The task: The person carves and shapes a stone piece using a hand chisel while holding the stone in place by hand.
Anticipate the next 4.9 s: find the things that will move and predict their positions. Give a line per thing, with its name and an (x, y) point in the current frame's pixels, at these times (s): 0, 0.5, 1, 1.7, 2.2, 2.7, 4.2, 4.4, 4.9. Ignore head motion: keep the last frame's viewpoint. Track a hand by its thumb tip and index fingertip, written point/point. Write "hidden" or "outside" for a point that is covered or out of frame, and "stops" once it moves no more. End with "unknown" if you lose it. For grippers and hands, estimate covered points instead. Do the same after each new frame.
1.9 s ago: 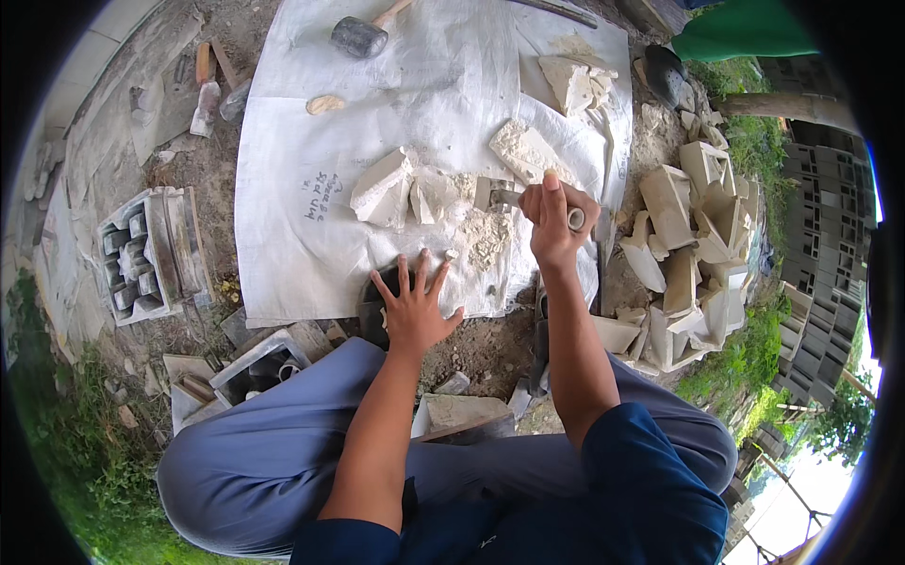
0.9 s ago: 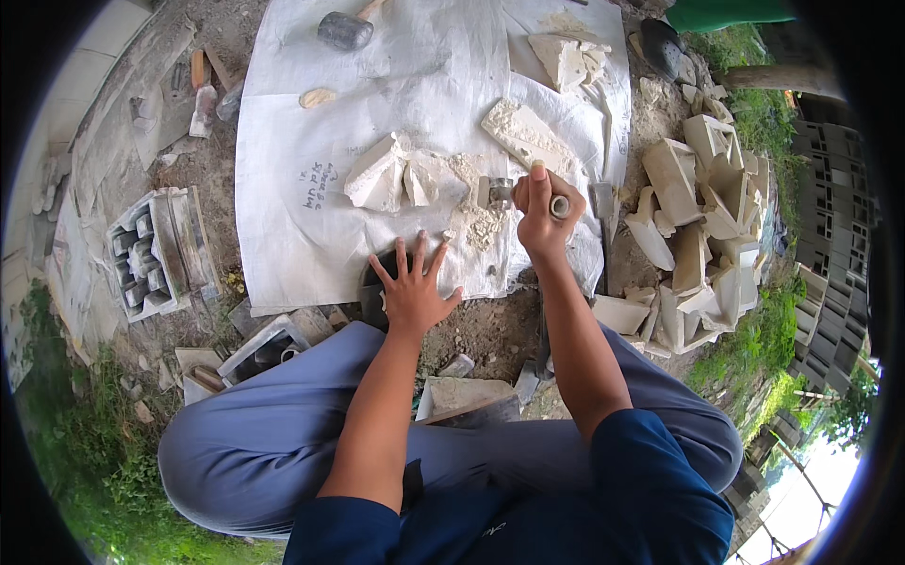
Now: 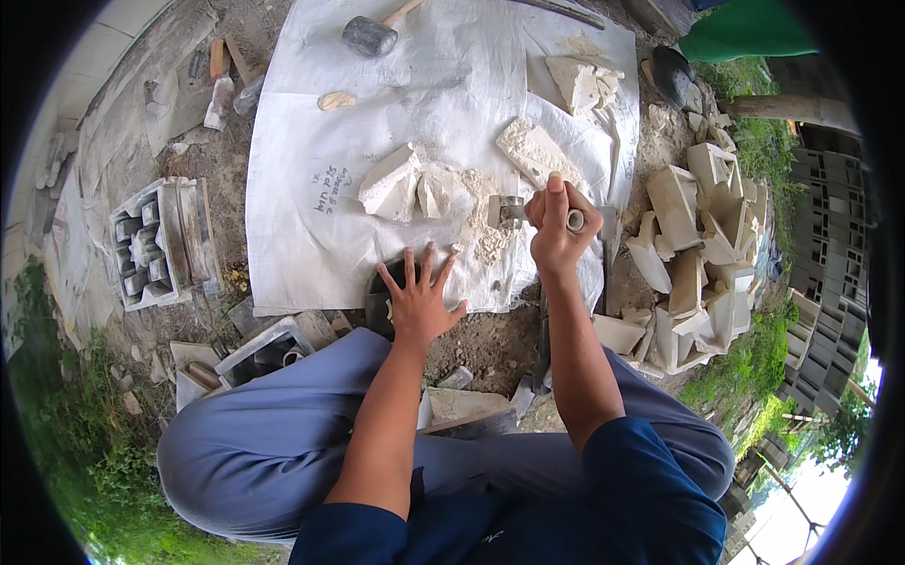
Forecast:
metal pounding tool with pipe handle: (520, 212) (519, 208) (509, 200) (502, 200) (495, 199) (565, 195) (512, 187) (518, 191) (505, 192)
right hand: (542, 162)/(530, 204) (542, 158)/(527, 194) (550, 165)/(534, 204) (545, 165)/(527, 203) (526, 152)/(520, 194) (636, 158)/(622, 201) (543, 151)/(532, 187) (548, 149)/(535, 187) (546, 157)/(530, 194)

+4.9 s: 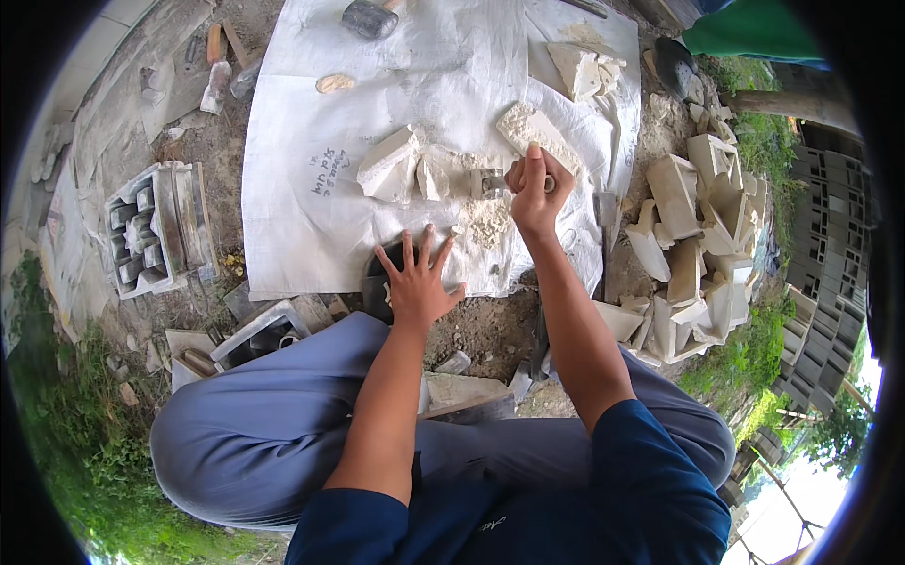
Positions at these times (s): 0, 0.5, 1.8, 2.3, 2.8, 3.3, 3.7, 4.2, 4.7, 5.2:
metal pounding tool with pipe handle: (503, 182) (498, 185) (512, 197) (509, 197) (504, 199) (498, 200) (497, 207) (498, 202) (507, 202) (517, 208)
right hand: (545, 147)/(529, 184) (536, 147)/(522, 184) (570, 188)/(538, 213) (568, 194)/(536, 218) (569, 199)/(537, 219) (556, 199)/(528, 223) (564, 207)/(531, 228) (566, 196)/(532, 217) (564, 186)/(534, 212) (570, 185)/(536, 212)

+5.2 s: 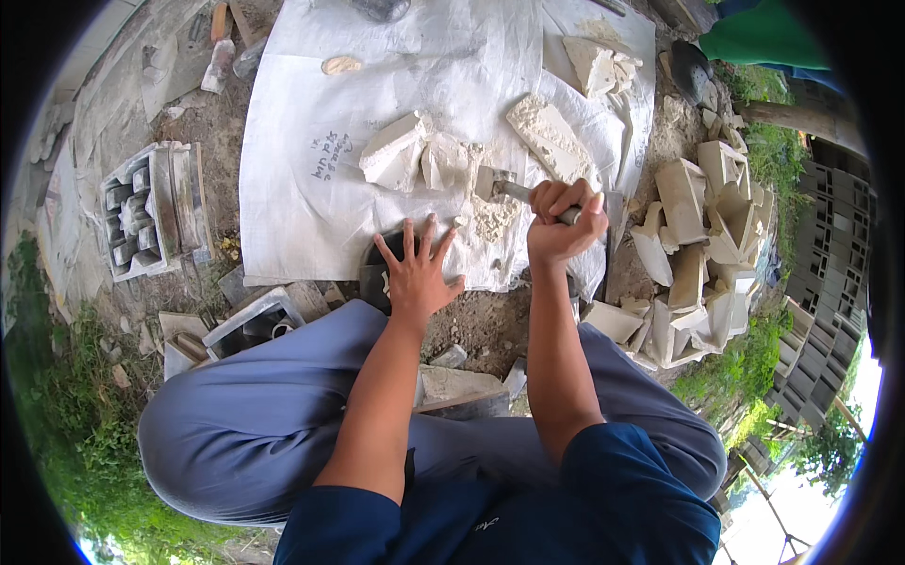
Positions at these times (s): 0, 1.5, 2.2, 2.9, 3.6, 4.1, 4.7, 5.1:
metal pounding tool with pipe handle: (525, 195) (508, 194) (516, 189) (503, 175) (494, 184) (517, 181) (500, 169) (506, 173)
right hand: (582, 175)/(544, 200) (564, 167)/(539, 207) (559, 143)/(539, 185) (557, 140)/(540, 186) (536, 136)/(524, 178) (562, 144)/(541, 187) (554, 143)/(531, 177) (560, 153)/(536, 185)

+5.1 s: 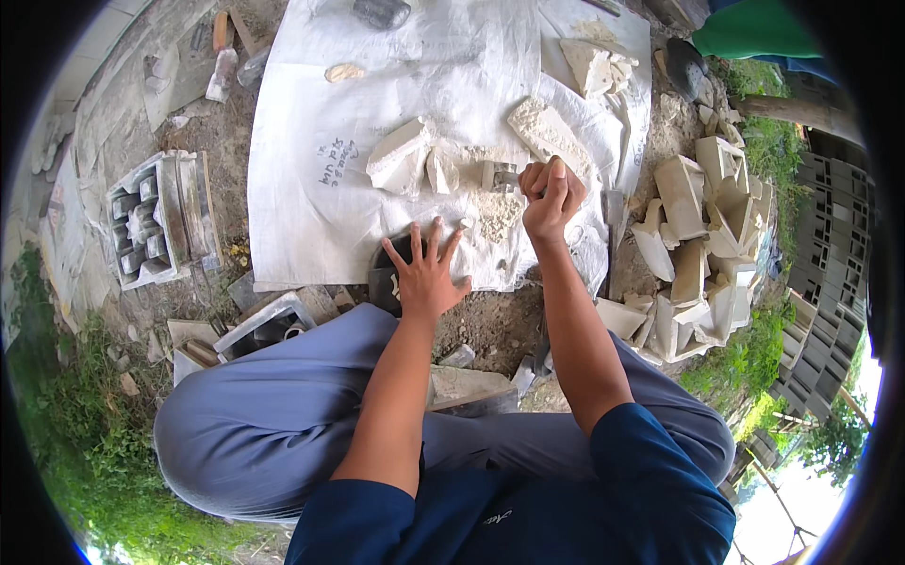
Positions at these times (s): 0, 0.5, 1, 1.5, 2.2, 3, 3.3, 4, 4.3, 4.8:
metal pounding tool with pipe handle: (516, 178) (554, 176) (536, 180) (498, 172) (494, 199) (506, 200) (511, 197) (496, 199) (493, 187) (509, 185)
right hand: (568, 158)/(545, 189) (629, 159)/(602, 172) (546, 154)/(528, 170) (536, 207)/(534, 229) (530, 188)/(528, 229) (528, 187)/(527, 228) (531, 184)/(528, 227) (554, 183)/(527, 225) stops

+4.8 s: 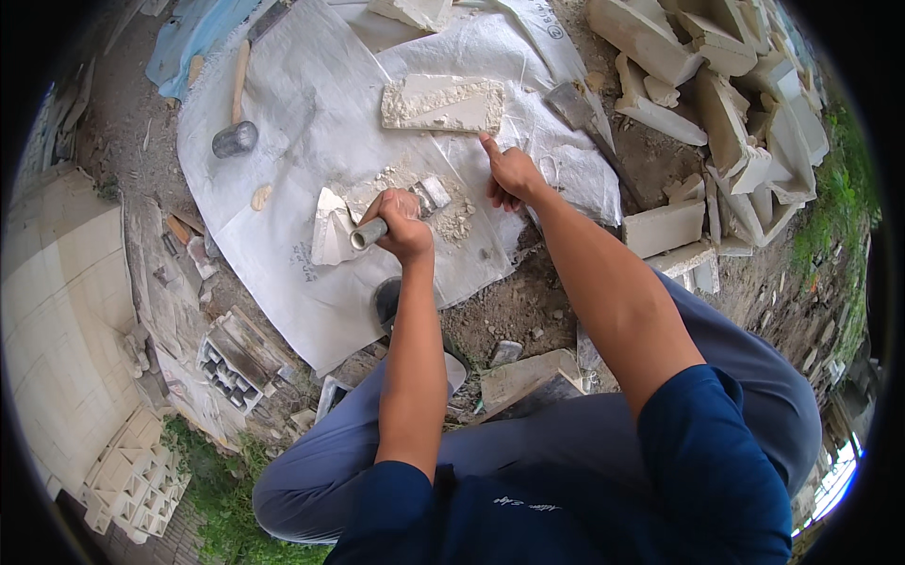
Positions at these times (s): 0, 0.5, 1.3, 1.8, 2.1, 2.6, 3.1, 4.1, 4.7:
left hand: (385, 200)/(401, 226) (406, 195)/(415, 219) (393, 199)/(405, 223) (398, 194)/(409, 216) (394, 198)/(405, 223) (400, 193)/(409, 218) (390, 194)/(400, 219) (402, 188)/(404, 215) (387, 193)/(401, 214)

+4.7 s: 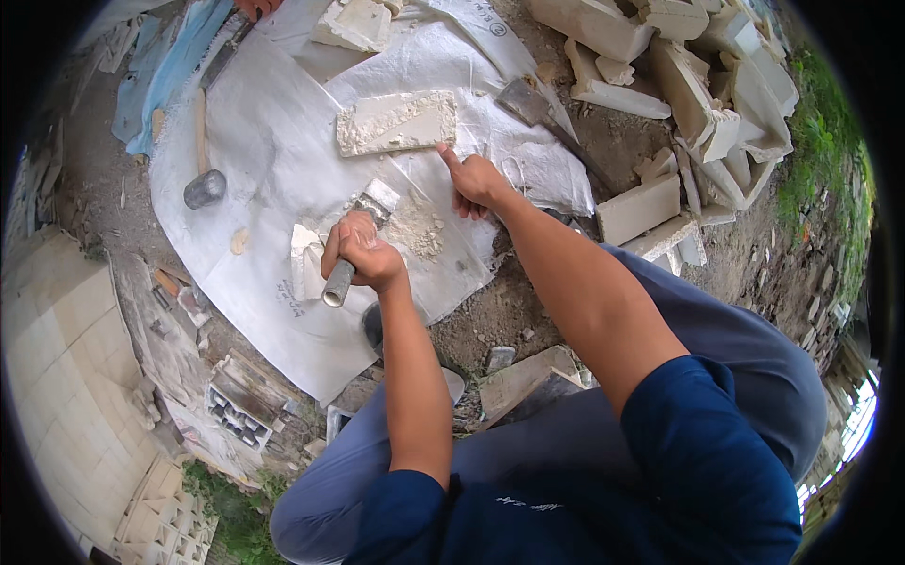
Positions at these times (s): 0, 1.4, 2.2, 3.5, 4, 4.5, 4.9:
metal pounding tool with pipe handle: (358, 240) (359, 248) (359, 276) (347, 250) (311, 226) (306, 218) (309, 217)
left hand: (347, 223)/(366, 242) (348, 228)/(360, 255) (348, 243)/(366, 267) (323, 225)/(339, 253) (291, 202)/(308, 226) (285, 193)/(302, 221) (287, 191)/(305, 220)

